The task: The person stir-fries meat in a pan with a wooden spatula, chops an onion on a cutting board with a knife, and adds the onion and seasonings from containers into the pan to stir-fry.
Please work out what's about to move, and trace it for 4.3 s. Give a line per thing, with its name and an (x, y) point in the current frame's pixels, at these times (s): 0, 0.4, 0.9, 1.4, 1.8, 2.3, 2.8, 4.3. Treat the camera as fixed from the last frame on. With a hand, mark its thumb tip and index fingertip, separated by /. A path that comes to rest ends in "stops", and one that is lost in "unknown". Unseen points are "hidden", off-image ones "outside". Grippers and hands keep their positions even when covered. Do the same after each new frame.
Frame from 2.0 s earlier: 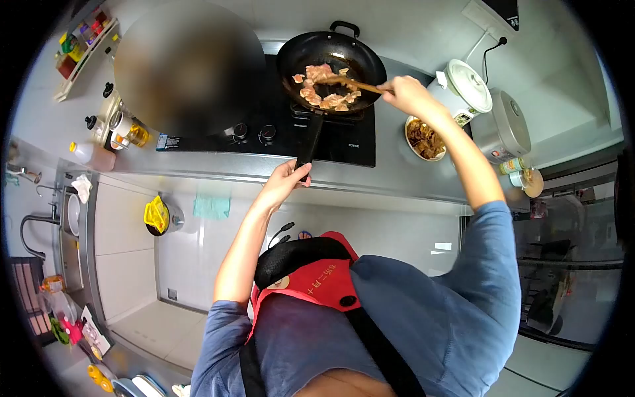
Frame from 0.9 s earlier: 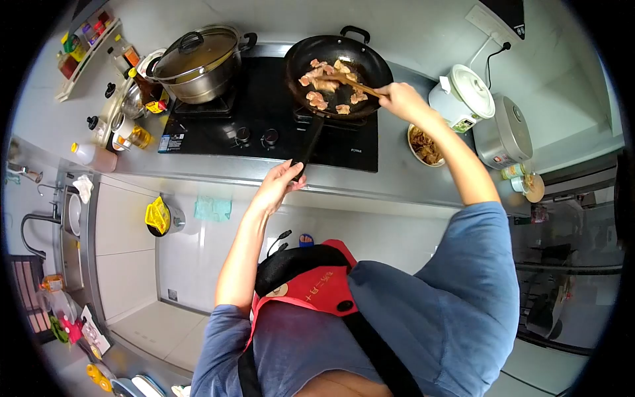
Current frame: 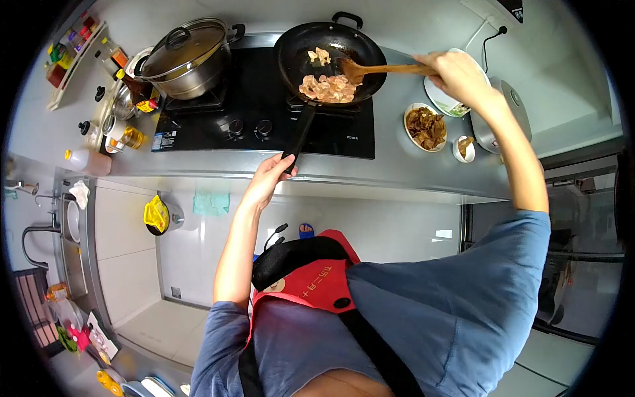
wooden spatula: (382, 69) (353, 65) (366, 61) (346, 71) (351, 74) (351, 72) (378, 58) (366, 73)
left hand: (292, 155)/(295, 163) (286, 151)/(293, 162) (282, 149)/(290, 160) (284, 150)/(291, 161) (283, 148)/(293, 161) (282, 149)/(291, 160) (278, 149)/(288, 159) (200, 220)/(203, 214)
right hand: (434, 73)/(420, 58) (395, 50)/(381, 51) (400, 74)/(393, 65) (380, 71)/(373, 68) (383, 64)/(382, 62) (392, 66)/(387, 64) (406, 58)/(403, 56) (412, 62)/(407, 61)

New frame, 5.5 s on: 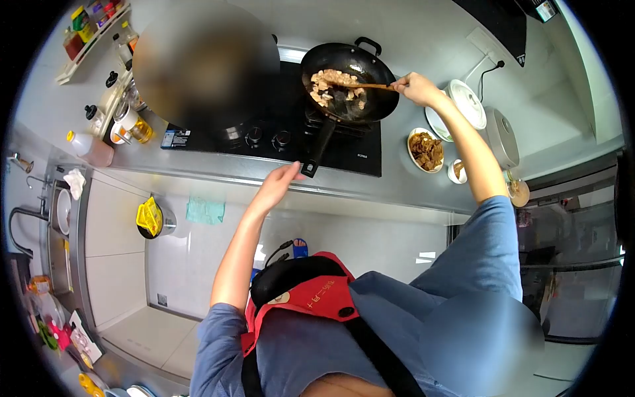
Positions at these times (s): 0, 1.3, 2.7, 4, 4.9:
black wok with long handle: (349, 83) (339, 77) (313, 91) (338, 80) (349, 82)
wooden spatula: (367, 86) (345, 83) (364, 103) (351, 91) (391, 112)
left hand: (296, 162)/(300, 167) (308, 157)/(312, 167) (282, 146)/(275, 131) (313, 157)/(325, 169) (307, 165)/(311, 175)
right hand: (395, 86)/(392, 84) (371, 108)/(367, 102) (410, 133)/(402, 118) (387, 113)/(372, 100) (435, 130)/(422, 119)

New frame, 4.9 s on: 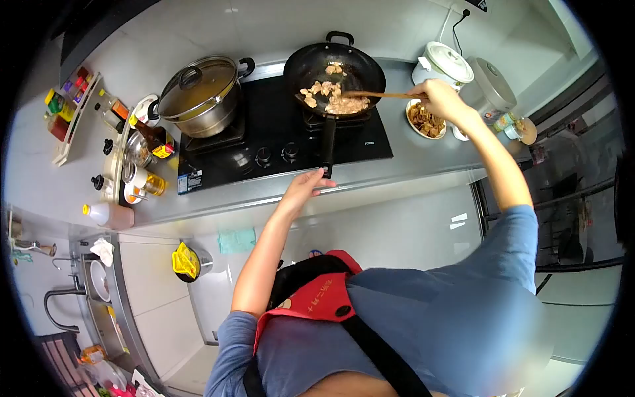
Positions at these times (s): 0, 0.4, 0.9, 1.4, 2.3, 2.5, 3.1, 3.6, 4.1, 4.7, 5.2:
wooden spatula: (382, 95) (365, 72) (358, 98) (354, 81) (376, 76) (394, 75) (353, 66) (345, 86) (354, 85) (370, 72) (351, 55)
right hand: (427, 99)/(412, 92) (394, 85)/(381, 77) (402, 101)/(379, 97) (388, 90)/(382, 87) (405, 78)/(397, 73) (426, 65)/(425, 69) (377, 71)/(371, 64) (379, 96)/(372, 89) (395, 89)/(376, 84) (401, 73)/(394, 69) (377, 55)/(373, 55)

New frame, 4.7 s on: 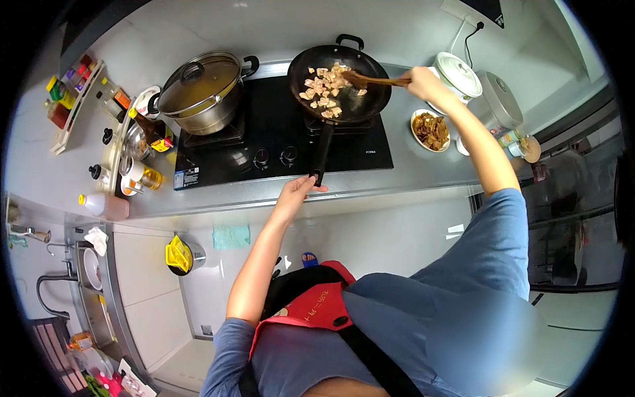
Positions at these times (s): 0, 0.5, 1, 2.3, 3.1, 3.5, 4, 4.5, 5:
wooden spatula: (377, 80) (358, 61) (373, 93) (344, 85) (336, 71) (369, 102) (352, 79) (345, 94) (338, 91)
left hand: (314, 176)/(322, 180) (314, 174)/(321, 180) (315, 176)/(322, 181) (313, 174)/(319, 178) (312, 174)/(319, 178) (312, 174)/(318, 178) (299, 182)/(307, 180) (125, 180)/(128, 179) (115, 184)/(125, 183)
right hand: (409, 84)/(402, 79) (386, 63)/(381, 62) (416, 84)/(410, 76) (376, 88)/(370, 83) (363, 72)/(360, 71) (405, 91)/(401, 89) (368, 80)/(368, 78) (371, 97)/(374, 96) (361, 100)/(360, 95)

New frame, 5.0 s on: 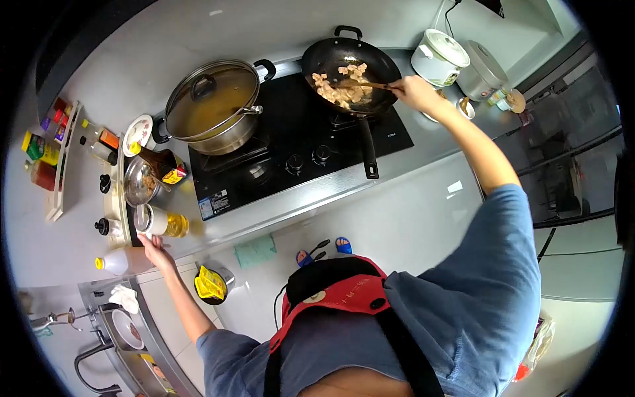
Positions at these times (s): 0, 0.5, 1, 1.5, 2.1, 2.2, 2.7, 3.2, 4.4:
wooden spatula: (371, 85) (366, 77) (432, 84) (443, 87) (444, 93) (433, 92) (384, 69) (390, 87) (399, 84)
glass oil dispenser with white top: (161, 222) (231, 192) (338, 81) (337, 79) (329, 57) (329, 56) (317, 53) (313, 42) (157, 217)
left hand: (139, 235)/(150, 230) (166, 169)/(180, 200) (367, 32)/(342, 57) (380, 51)/(350, 59) (372, 33)/(345, 35) (369, 34)/(344, 35) (351, 21)/(330, 25) (274, 2)/(291, 25) (141, 231)/(152, 228)
right hand: (396, 91)/(392, 86) (397, 83)/(392, 80) (458, 94)/(452, 87) (468, 96)/(462, 89) (466, 93)/(465, 90) (452, 80)/(450, 76) (407, 72)/(406, 72) (416, 80)/(414, 79) (424, 81)/(423, 78)

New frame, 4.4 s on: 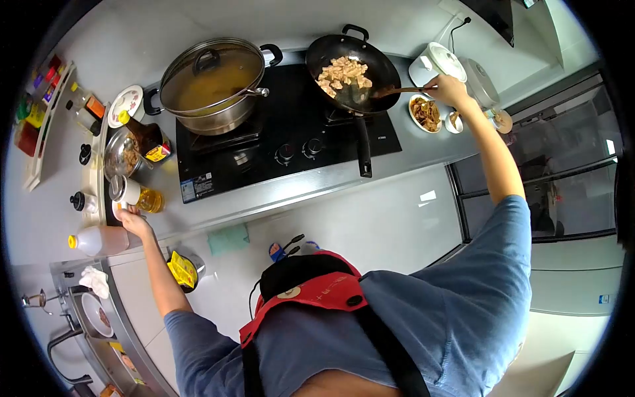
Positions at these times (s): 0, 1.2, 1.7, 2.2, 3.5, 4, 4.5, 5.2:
wooden spatula: (403, 90) (387, 82) (388, 90) hidden hidden hidden hidden hidden
left hand: (119, 209)/(131, 207) (247, 352)/(244, 349) (258, 372)/(257, 369) outside outside outside outside outside
right hand: (427, 92)/(426, 88) (412, 96)/(400, 86) (409, 103)/(408, 98) (252, 289)/(240, 272) outside outside outside outside

